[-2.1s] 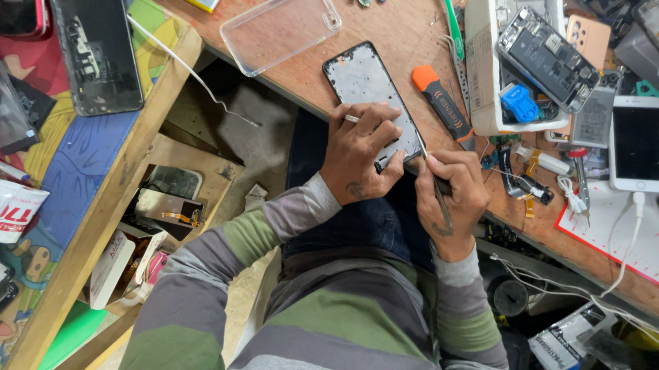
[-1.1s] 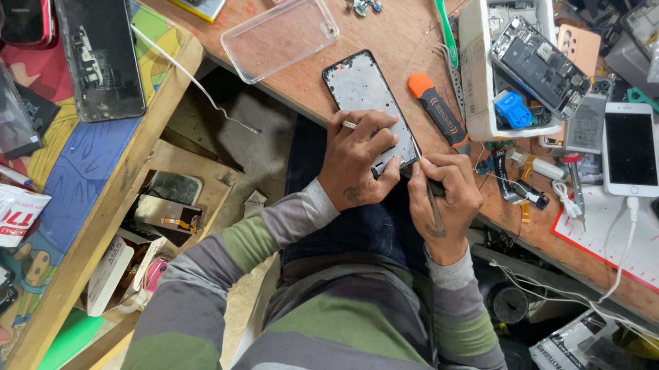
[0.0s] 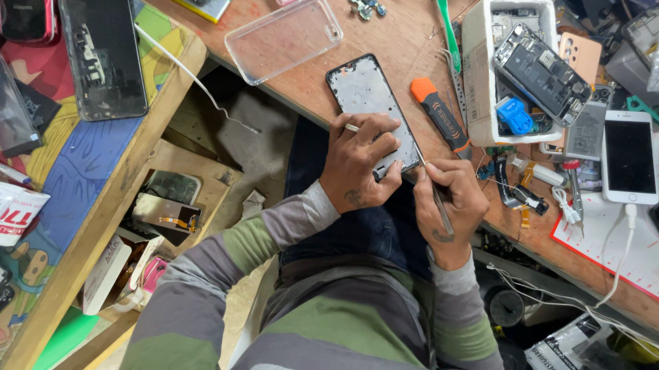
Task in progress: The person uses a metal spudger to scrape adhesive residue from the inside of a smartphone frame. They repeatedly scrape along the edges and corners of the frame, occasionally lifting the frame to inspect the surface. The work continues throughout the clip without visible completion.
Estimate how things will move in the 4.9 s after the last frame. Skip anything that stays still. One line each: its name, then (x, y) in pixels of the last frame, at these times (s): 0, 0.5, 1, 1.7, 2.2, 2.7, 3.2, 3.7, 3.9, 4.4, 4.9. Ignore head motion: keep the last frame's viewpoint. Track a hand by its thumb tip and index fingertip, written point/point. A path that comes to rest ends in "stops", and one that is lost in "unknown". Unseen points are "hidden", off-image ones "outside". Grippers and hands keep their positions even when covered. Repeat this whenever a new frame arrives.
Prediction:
smartphone frame with silver inner plate: (375, 116) (376, 116) (371, 113) (387, 115) (391, 113) (392, 113) (392, 114) (389, 113) (390, 113) (388, 115) (383, 115)
thin metal spudger: (433, 188) (433, 189) (422, 167) (434, 196) (428, 185) (431, 199) (439, 167) (429, 178) (431, 197) (444, 181) (439, 199)
left hand: (395, 166)/(394, 147) (397, 165)/(394, 148) (396, 164)/(395, 144) (386, 170)/(392, 159) (381, 180)/(393, 157) (382, 177)/(393, 156) (380, 179)/(394, 157) (380, 172)/(393, 157) (382, 175)/(389, 157) (379, 173)/(393, 156) (411, 144)/(414, 129)
right hand: (423, 169)/(430, 172) (420, 168)/(429, 172) (411, 152)/(419, 151) (423, 179)/(430, 178) (416, 168)/(421, 160) (418, 173)/(426, 169) (428, 150)/(434, 145) (418, 163)/(426, 161) (419, 171)/(426, 175) (434, 163)/(441, 164) (430, 180)/(438, 179)

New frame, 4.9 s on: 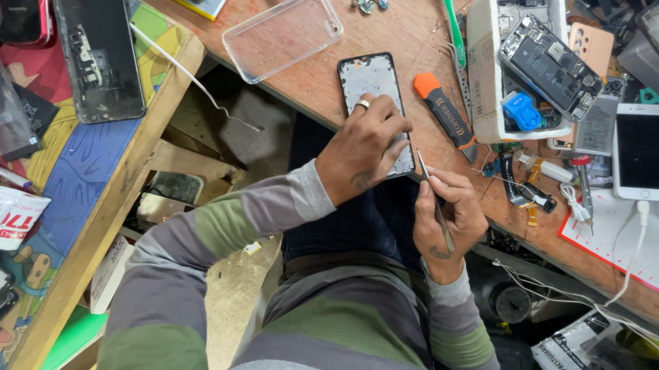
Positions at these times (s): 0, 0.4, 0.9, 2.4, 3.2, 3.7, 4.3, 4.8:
thin metal spudger: (435, 199) (434, 199) (425, 200) (425, 199) (413, 150) (413, 127) (411, 115) (416, 95)
left hand: (405, 143)/(408, 128) (405, 140)/(397, 133) (400, 133)/(398, 128) (392, 139)/(401, 124) (392, 143)/(391, 133) (390, 142)/(388, 134) (390, 144)/(385, 138) (391, 141)/(384, 138)
right hand: (425, 180)/(433, 179) (426, 182)/(433, 182) (415, 178)/(423, 179) (416, 177)/(424, 181) (404, 130)/(410, 132) (403, 108)/(412, 111) (400, 91)/(408, 93) (402, 78)/(410, 77)

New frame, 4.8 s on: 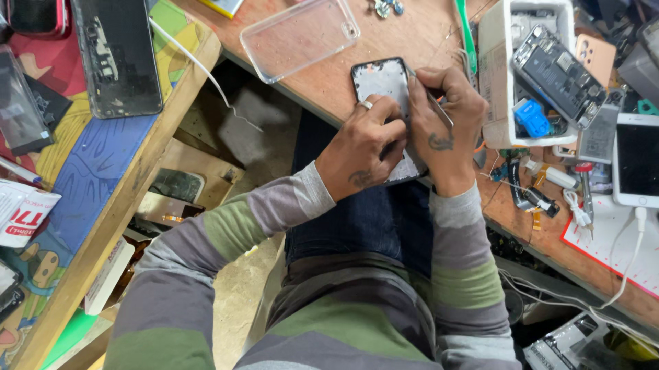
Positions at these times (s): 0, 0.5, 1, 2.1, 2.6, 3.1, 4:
smartphone frame with silver inner plate: (389, 120) (388, 120) (388, 120) (397, 122) (389, 119) (401, 115) (377, 83)
thin metal spudger: (429, 98) (422, 105) (421, 101) (477, 194) (474, 194) (458, 197) (481, 196)
left hand: (403, 143)/(397, 139) (403, 144)/(396, 138) (401, 144)/(395, 137) (402, 173)/(391, 167) (396, 195)/(387, 162) (355, 162)/(340, 140) (303, 96)/(295, 77)
right hand: (416, 79)/(425, 79) (410, 89)/(419, 85) (409, 85)/(417, 84) (466, 185)/(463, 181) (456, 183)/(464, 169) (441, 188)/(449, 173) (465, 186)/(476, 173)

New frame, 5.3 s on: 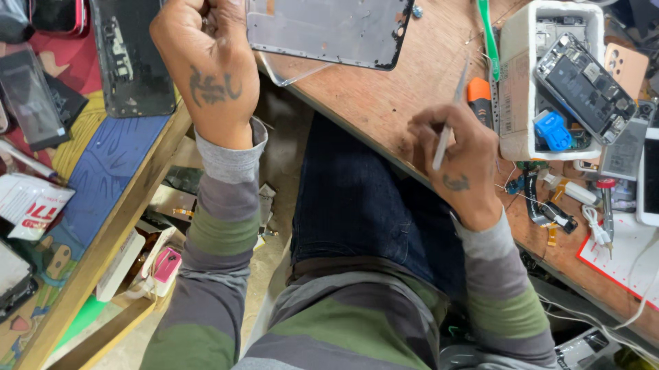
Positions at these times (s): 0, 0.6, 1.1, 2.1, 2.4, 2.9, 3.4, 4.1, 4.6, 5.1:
smartphone frame with silver inner plate: (324, 28) (315, 30) (325, 24) (404, 109) (423, 120) (419, 122) stops
thin metal spudger: (451, 115) (430, 93) (443, 87) (495, 164) (513, 191) (480, 229) (472, 225) (467, 207) (469, 193) (491, 194)
left hand: outside/(221, 26) outside/(225, 29) outside (386, 40)/(381, 35) (405, 59)/(412, 48) (443, 171)/(441, 124) (439, 169)/(439, 124) stops
right hand: (418, 122)/(425, 120) (403, 111)/(408, 102) (422, 84)/(424, 78) (627, 61)/(584, 20) (529, 192)/(503, 157) (474, 208)/(473, 196) (470, 204)/(468, 194) (464, 186)/(463, 173) (462, 171)/(462, 159) (483, 176)/(480, 164)

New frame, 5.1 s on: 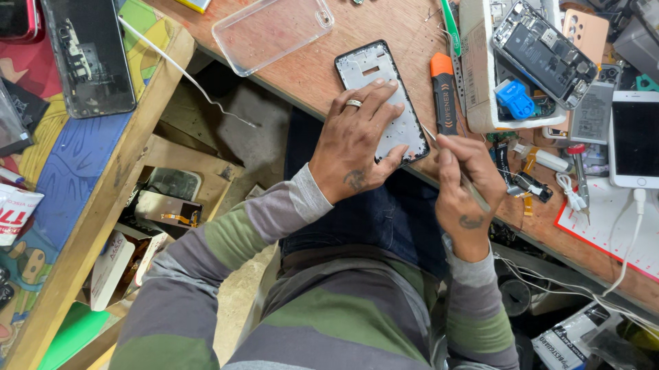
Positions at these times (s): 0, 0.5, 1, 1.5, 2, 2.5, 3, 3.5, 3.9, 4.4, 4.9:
thin metal spudger: (457, 169) (435, 184) (428, 174) (450, 184) (453, 182) (461, 186) (448, 190) (433, 184) (445, 182) (443, 189) (441, 184)
left hand: (401, 150)/(399, 107) (398, 151)/(396, 109) (397, 150)/(396, 108) (398, 151)/(396, 109) (397, 153)/(409, 113) (408, 128)/(413, 130) (411, 129)/(408, 129) (404, 126)/(407, 126) stops
right hand: (448, 152)/(444, 140) (427, 162)/(427, 151) (418, 158)/(420, 143) (442, 166)/(441, 153) (445, 169)/(444, 155) (454, 170)/(452, 158) (438, 169)/(437, 159) (426, 166)/(427, 153) (439, 165)/(440, 153) (431, 164)/(430, 155) (431, 165)/(432, 152)

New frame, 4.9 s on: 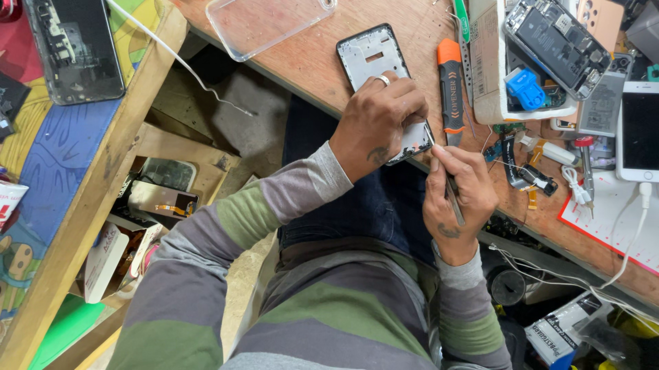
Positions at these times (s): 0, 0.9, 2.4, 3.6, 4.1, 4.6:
thin metal spudger: (446, 178) (443, 178) (451, 179) (436, 177) (433, 183) (433, 189)
left hand: (411, 118)/(413, 117) (408, 115)/(414, 117) (408, 119)/(413, 119) (390, 106)/(401, 103) stops
right hand: (436, 158)/(438, 145) (433, 156)/(437, 144) (441, 162)/(440, 147) (425, 153)/(427, 140) (422, 160)/(423, 149) (422, 161)/(423, 151)

